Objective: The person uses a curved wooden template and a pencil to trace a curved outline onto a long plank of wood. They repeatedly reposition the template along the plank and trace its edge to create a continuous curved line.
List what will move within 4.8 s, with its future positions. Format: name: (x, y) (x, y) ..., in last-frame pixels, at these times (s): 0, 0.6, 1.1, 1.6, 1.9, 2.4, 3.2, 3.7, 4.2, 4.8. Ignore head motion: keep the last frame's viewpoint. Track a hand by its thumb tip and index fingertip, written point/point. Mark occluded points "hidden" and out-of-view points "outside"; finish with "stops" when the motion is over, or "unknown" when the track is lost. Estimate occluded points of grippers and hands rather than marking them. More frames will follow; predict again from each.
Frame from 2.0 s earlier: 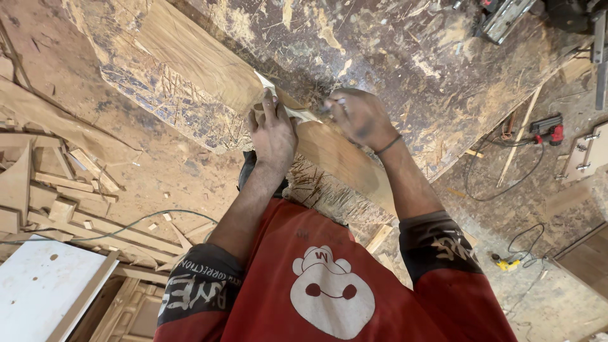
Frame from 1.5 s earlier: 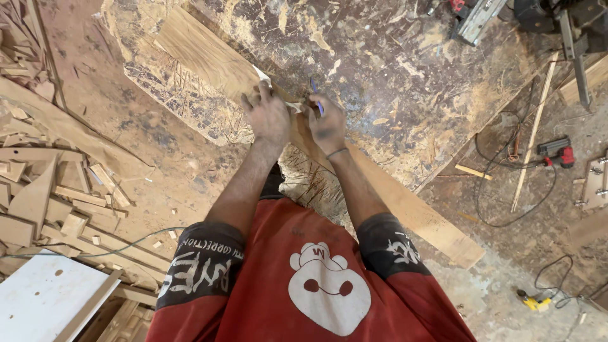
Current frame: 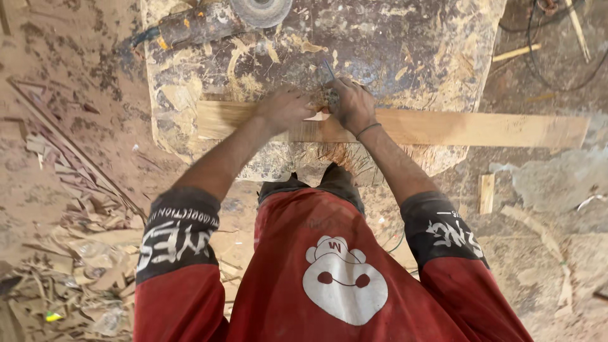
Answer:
blue pencil: (330, 73) (343, 77) (348, 132) (338, 127) (365, 111) (344, 105) (346, 103) (346, 127) (331, 134) (351, 129)
right hand: (325, 107)/(327, 85) (327, 108)/(335, 86) (352, 132)/(349, 123) (340, 128)/(338, 120) (358, 114)/(359, 102) (338, 108)/(337, 102) (336, 104)/(335, 98) (345, 123)/(345, 116) (329, 134)/(330, 129) (350, 125)/(349, 120)

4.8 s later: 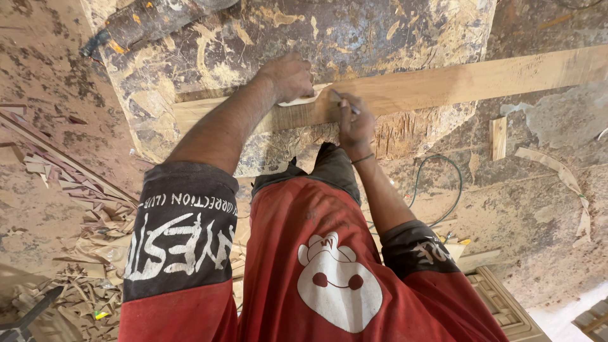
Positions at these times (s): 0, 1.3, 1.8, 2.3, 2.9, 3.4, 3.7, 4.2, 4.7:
blue pencil: (346, 103) (304, 113) (304, 118) (270, 119) (287, 116) (288, 115) (316, 110) (333, 120) (332, 101)
right hand: (344, 99)/(342, 93) (309, 123)/(304, 112) (308, 128)/(304, 117) (267, 122)/(266, 112) (284, 124)/(285, 115) (294, 128)/(292, 118) (322, 123)/(318, 111) (329, 118)/(325, 108) (331, 112)/(333, 97)

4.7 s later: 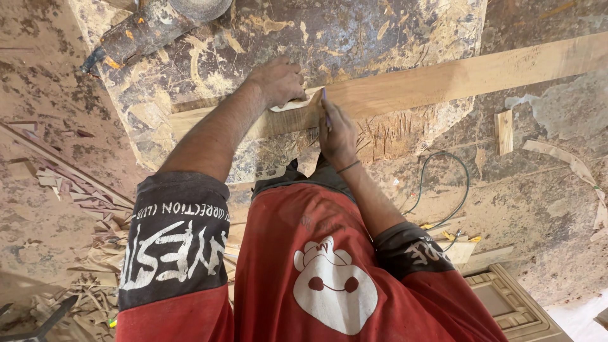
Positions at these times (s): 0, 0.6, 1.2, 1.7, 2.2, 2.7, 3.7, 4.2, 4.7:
pale curved wooden template: (289, 105) (288, 106) (293, 107) (358, 88) (380, 84) (389, 82) (390, 81) (386, 78) (387, 73)
blue pencil: (325, 105) (331, 105) (320, 80) (366, 68) (407, 57) (420, 51) (419, 50) (415, 44) (413, 40)
left hand: (279, 105)/(303, 101) (279, 105)/(301, 102) (283, 107)/(304, 103) (254, 94)/(250, 76) (334, 88)/(332, 71) (343, 75)/(354, 67) (351, 77)/(358, 68) (349, 78)/(350, 68) (348, 74)/(351, 67)
right hand: (324, 115)/(325, 100) (331, 105)/(326, 98) (319, 92)/(315, 80) (394, 83)/(391, 75) (412, 67)/(408, 64) (424, 62)/(416, 58) (427, 62)/(419, 59) (425, 58)/(417, 55) (424, 56)/(417, 50)

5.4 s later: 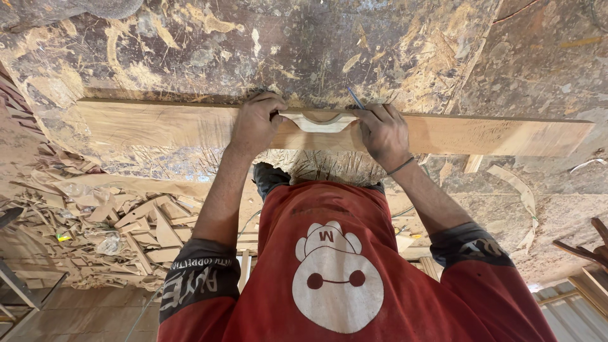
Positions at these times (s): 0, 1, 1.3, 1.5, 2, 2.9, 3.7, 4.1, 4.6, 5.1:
pale curved wooden template: (320, 127) (321, 125) (321, 124) (321, 125) (323, 127) (322, 126) (320, 124) (322, 125) (325, 125) (334, 126)
left hand: (285, 117)/(285, 111) (308, 132)/(301, 118) (320, 159)/(323, 132) (320, 157)/(325, 129) (298, 121)/(295, 106) (294, 121)/(291, 108) (324, 152)/(325, 128) (324, 151)/(319, 127) (334, 147)/(316, 127) (338, 123)/(328, 121)

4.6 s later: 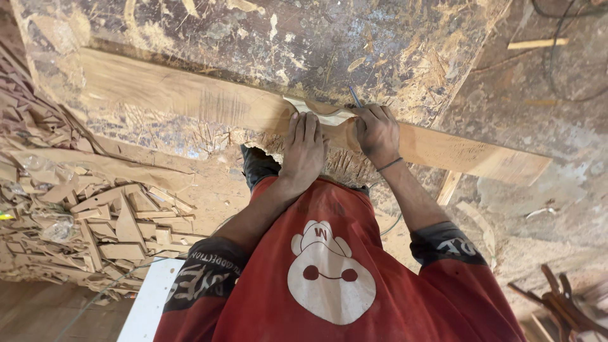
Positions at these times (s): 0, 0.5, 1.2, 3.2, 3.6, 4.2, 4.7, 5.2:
pale curved wooden template: (321, 118) (331, 117) (316, 135) hidden hidden hidden (342, 107) (331, 98)
blue pencil: (355, 97) (365, 100) hidden (436, 150) (439, 150) (408, 122) (373, 89) (348, 88)
left hand: (327, 140)/(312, 118) (334, 115)/(326, 112) (333, 130)/(306, 113) unknown
right hand: (360, 118)/(356, 111) (367, 114)/(361, 108) (358, 132)/(350, 114) (429, 155)/(436, 144) (434, 153)/(433, 146) (465, 113)/(457, 112) (363, 88)/(352, 81) (342, 90)/(333, 84)

